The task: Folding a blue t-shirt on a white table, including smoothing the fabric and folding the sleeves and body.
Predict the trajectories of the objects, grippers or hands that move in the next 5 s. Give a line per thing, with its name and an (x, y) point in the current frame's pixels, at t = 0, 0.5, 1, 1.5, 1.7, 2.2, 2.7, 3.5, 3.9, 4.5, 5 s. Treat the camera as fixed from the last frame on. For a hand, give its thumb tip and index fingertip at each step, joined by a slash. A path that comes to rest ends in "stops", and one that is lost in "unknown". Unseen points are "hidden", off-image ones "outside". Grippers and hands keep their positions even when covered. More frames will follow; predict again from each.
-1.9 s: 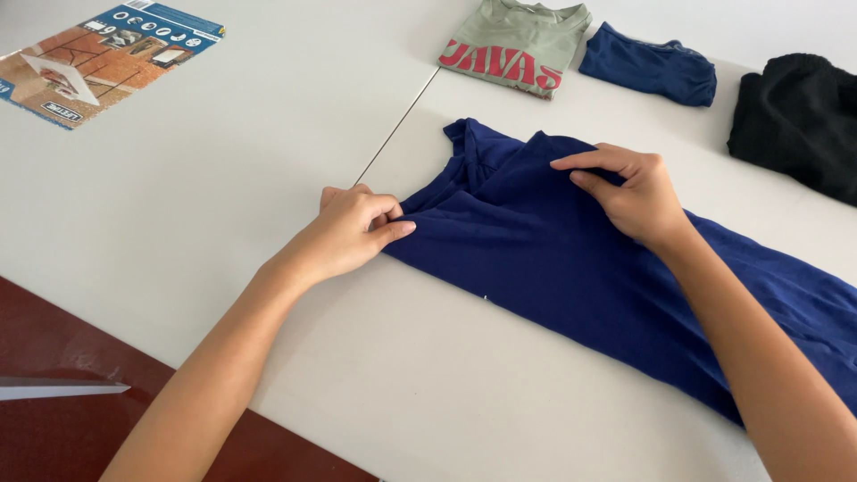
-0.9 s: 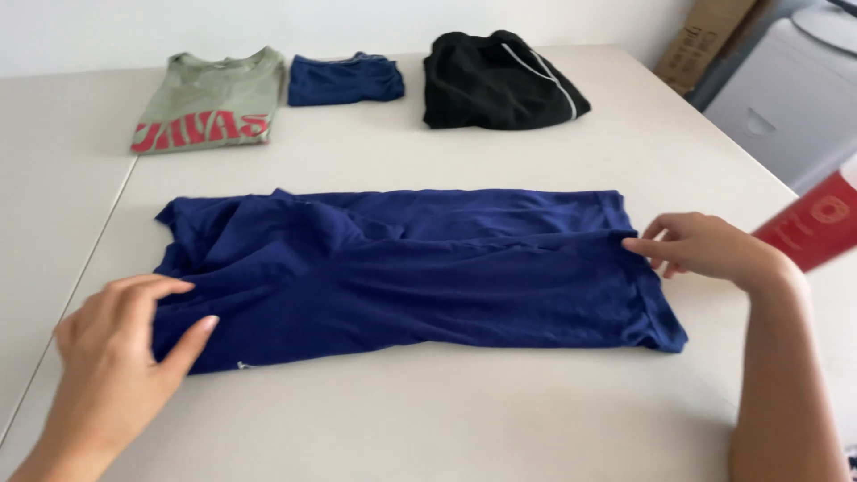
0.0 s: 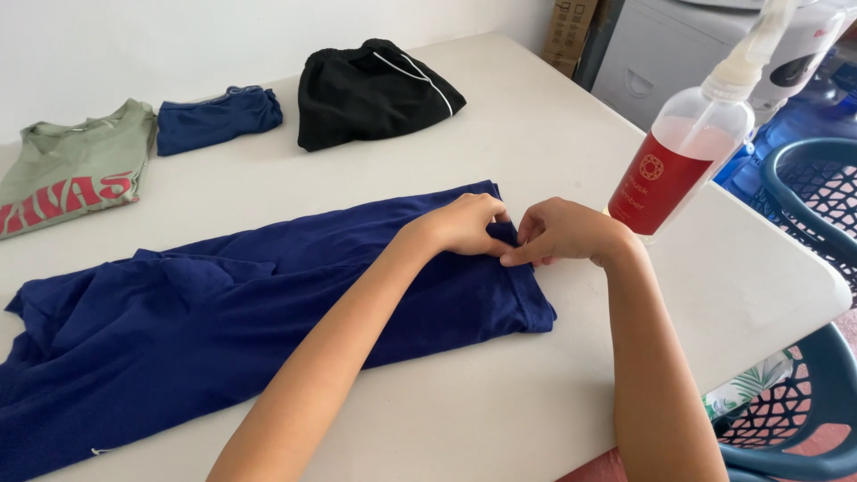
royal blue t-shirt: (274, 311) (268, 317) (266, 311) (274, 314) (278, 310) (276, 309) (301, 305) (282, 310) (289, 306) stops
left hand: (507, 247)/(505, 231) (506, 228)/(501, 215) (485, 223)/(494, 218) (474, 224)/(493, 215) (475, 225)/(491, 212) (465, 217)/(466, 189) outside outside (116, 286)/(110, 266) (107, 244)/(108, 227) (110, 260)/(124, 242)
right hand: (508, 263)/(521, 250) (513, 270)/(525, 245) (517, 330)/(521, 268) (535, 302)/(554, 263) (554, 303)/(561, 277) (469, 284)/(464, 231) (406, 293)/(389, 252) (178, 275)/(197, 261) (161, 276)/(187, 268) (212, 270)/(215, 259) (191, 273)/(196, 254)

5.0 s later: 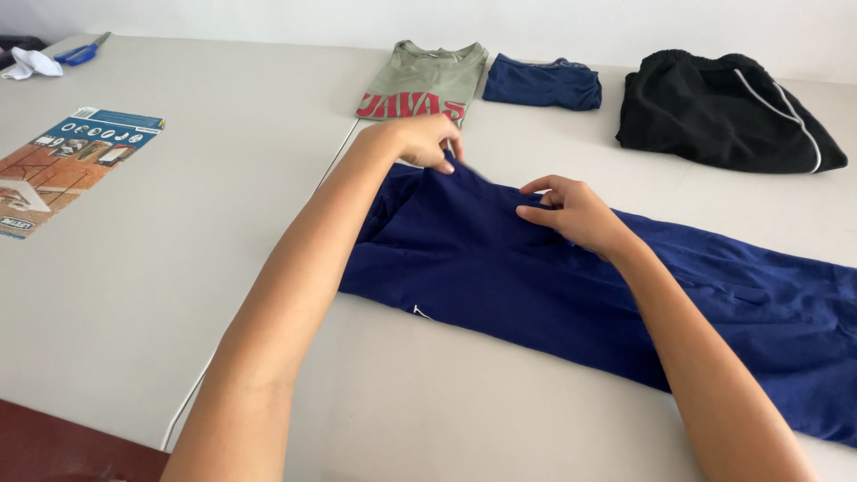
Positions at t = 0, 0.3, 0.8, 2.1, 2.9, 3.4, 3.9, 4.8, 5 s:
left hand: (452, 171)/(465, 161) (463, 162)/(469, 150) (481, 180)/(485, 143) (371, 266)/(377, 251) (388, 245)/(400, 229) (451, 180)/(459, 173) (464, 160)/(471, 161) (429, 166)/(444, 167) (408, 214)/(431, 188)
right hand: (523, 213)/(525, 198) (532, 235)/(545, 224) (469, 200)/(481, 172) (545, 293)/(522, 289) (467, 228)/(468, 230) (461, 212)/(477, 174) (509, 189)/(511, 188) (525, 236)/(532, 224) (520, 276)/(516, 273)

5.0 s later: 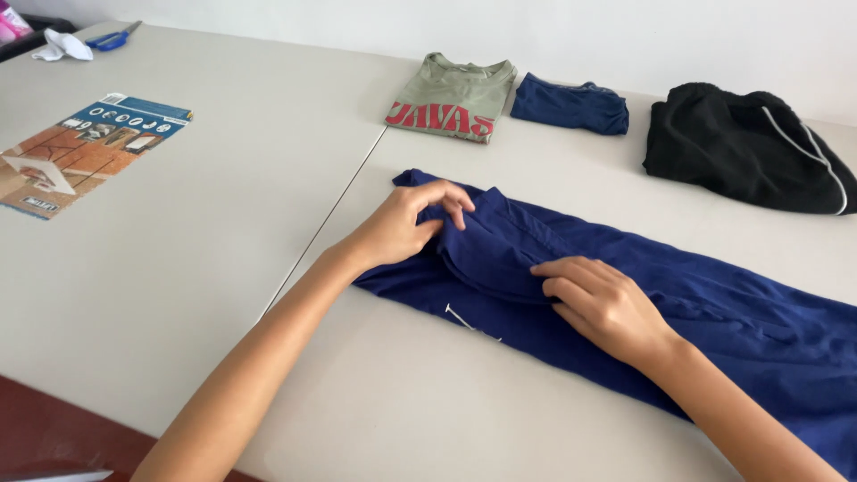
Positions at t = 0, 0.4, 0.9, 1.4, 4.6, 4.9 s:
royal blue t-shirt: (609, 303) (609, 309) (588, 300) (579, 297) (598, 310) (590, 308)
left hand: (444, 224)/(470, 200) (422, 265)/(436, 264) (355, 273)/(355, 268) (357, 265)/(358, 265) (315, 311)/(307, 305) (368, 328)/(375, 313)
right hand: (551, 295)/(549, 291) (532, 329)/(544, 325) (427, 269)/(418, 239) (415, 285)/(411, 234) unknown

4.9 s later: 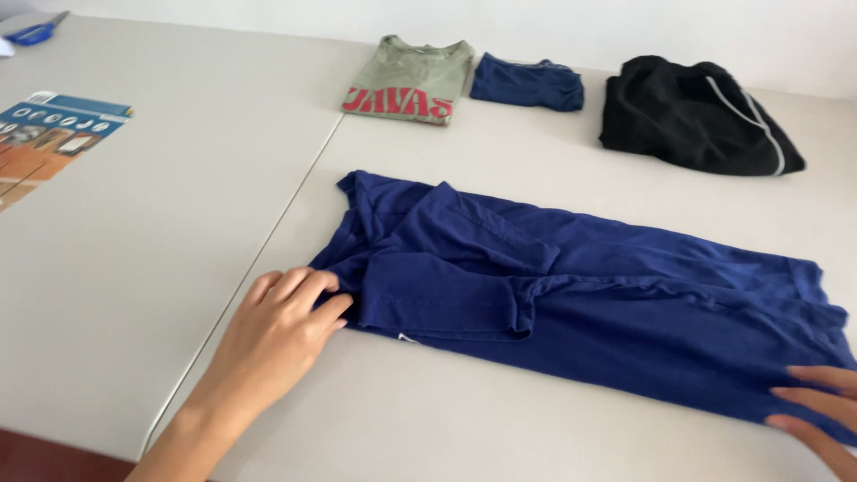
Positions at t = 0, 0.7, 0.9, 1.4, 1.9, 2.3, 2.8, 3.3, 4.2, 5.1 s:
royal blue t-shirt: (556, 284) (569, 292) (567, 291) (566, 291) (558, 288) (563, 292) (578, 296) (562, 302) (555, 300) (554, 301)
left hand: (338, 318)/(345, 303) (261, 300)/(296, 304) (257, 304)/(290, 314) (327, 330)/(346, 324) (361, 314)/(372, 302) (477, 378)/(508, 348) (488, 339)/(515, 305) (525, 315)/(524, 256) (600, 308)/(591, 260) (595, 313)/(588, 264)
right hand: (790, 421)/(774, 391) outside outside (779, 439)/(772, 404) unknown

